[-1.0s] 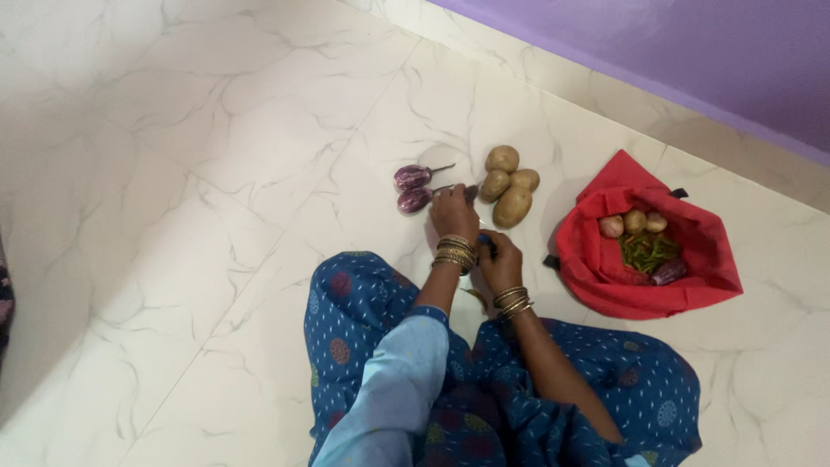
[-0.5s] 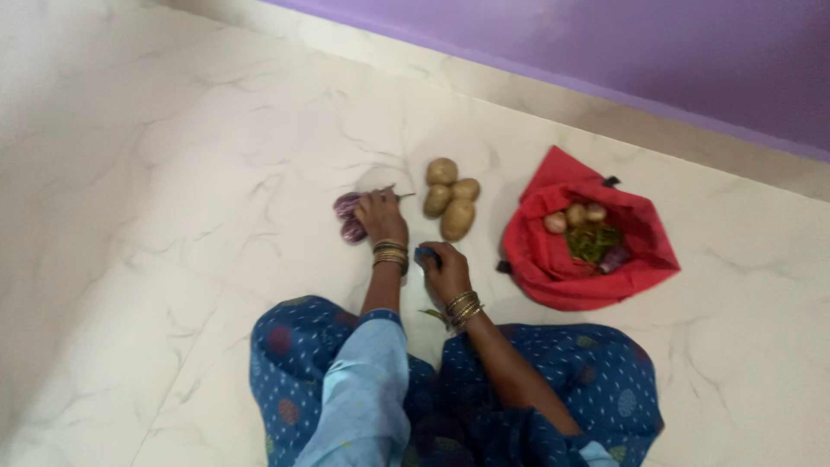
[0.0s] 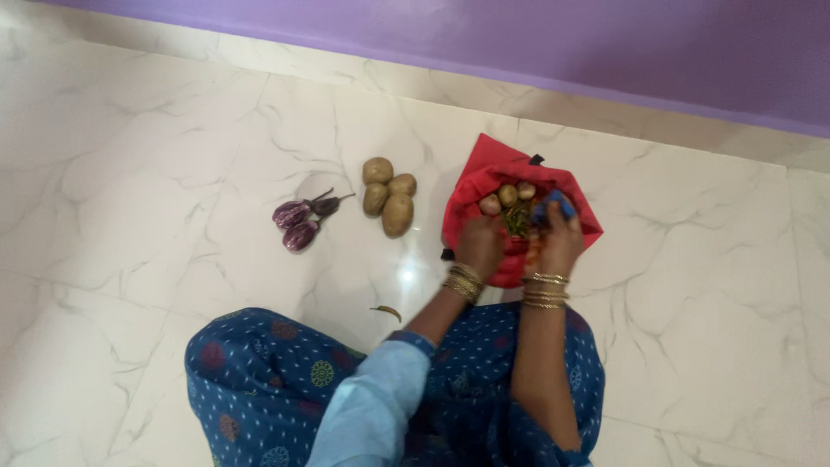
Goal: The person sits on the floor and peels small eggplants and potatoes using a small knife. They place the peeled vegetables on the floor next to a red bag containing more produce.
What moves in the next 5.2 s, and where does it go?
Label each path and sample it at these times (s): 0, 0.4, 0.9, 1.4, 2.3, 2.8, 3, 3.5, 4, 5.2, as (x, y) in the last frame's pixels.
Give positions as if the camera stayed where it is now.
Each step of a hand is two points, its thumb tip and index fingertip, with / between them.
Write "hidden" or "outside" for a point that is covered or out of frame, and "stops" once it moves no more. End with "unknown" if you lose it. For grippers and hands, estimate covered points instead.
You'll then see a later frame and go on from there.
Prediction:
small blue cutting tool: (555, 206) (581, 234) (490, 224) (421, 296) (413, 275) (410, 281) (405, 287) (414, 275) (408, 283) (420, 273)
green chili pepper: hidden hidden (463, 219) (420, 290) (403, 263) (399, 266) (390, 264) (415, 275) (406, 277) (422, 271)
left hand: (499, 238)/(502, 230) (543, 243)/(547, 224) (461, 222)/(462, 214) (416, 284)/(417, 269) (405, 271)/(410, 252) (397, 263)/(402, 261) (388, 264)/(387, 250) (411, 275)/(415, 261) stops
right hand: (555, 203)/(555, 197) (588, 225)/(580, 226) (488, 222)/(494, 211) (420, 294)/(418, 281) (415, 274)/(410, 263) (418, 279)/(412, 268) (413, 287)/(405, 276) (417, 278)/(412, 266) (410, 281)/(408, 272) (418, 275)/(417, 263)

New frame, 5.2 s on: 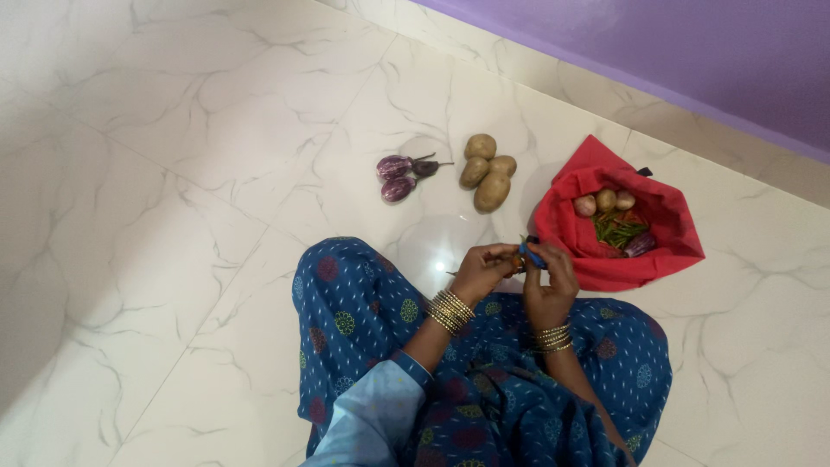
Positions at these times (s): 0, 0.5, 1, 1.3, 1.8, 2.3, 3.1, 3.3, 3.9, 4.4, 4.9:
small blue cutting tool: (532, 256) (523, 260) (528, 258) (533, 256) (532, 254) (539, 252) (666, 242) (674, 246) (673, 239) (569, 258) (512, 278)
green chili pepper: (521, 257) (519, 252) (514, 261) (516, 258) (518, 263) (479, 252) (472, 247) stops
green chili pepper: hidden hidden hidden hidden hidden hidden hidden hidden (622, 231) (536, 254) (495, 275)
left hand: (513, 263)/(519, 246) (511, 260)/(519, 246) (514, 263)/(518, 250) (511, 262)/(520, 246) (512, 261)/(519, 251) (479, 255)/(479, 249) (585, 238)/(586, 229) (635, 240)/(642, 233) (617, 231)/(623, 225) (542, 258)/(546, 248) (498, 268)/(503, 255)
right hand: (528, 257)/(531, 245) (525, 261)/(526, 248) (527, 259)/(529, 246) (529, 258)/(531, 245) (530, 256)/(533, 245) (537, 253)/(542, 242) (669, 240)/(668, 238) (676, 243)/(675, 239) (671, 237)/(678, 229) (571, 261)/(571, 248) (517, 283)/(514, 269)

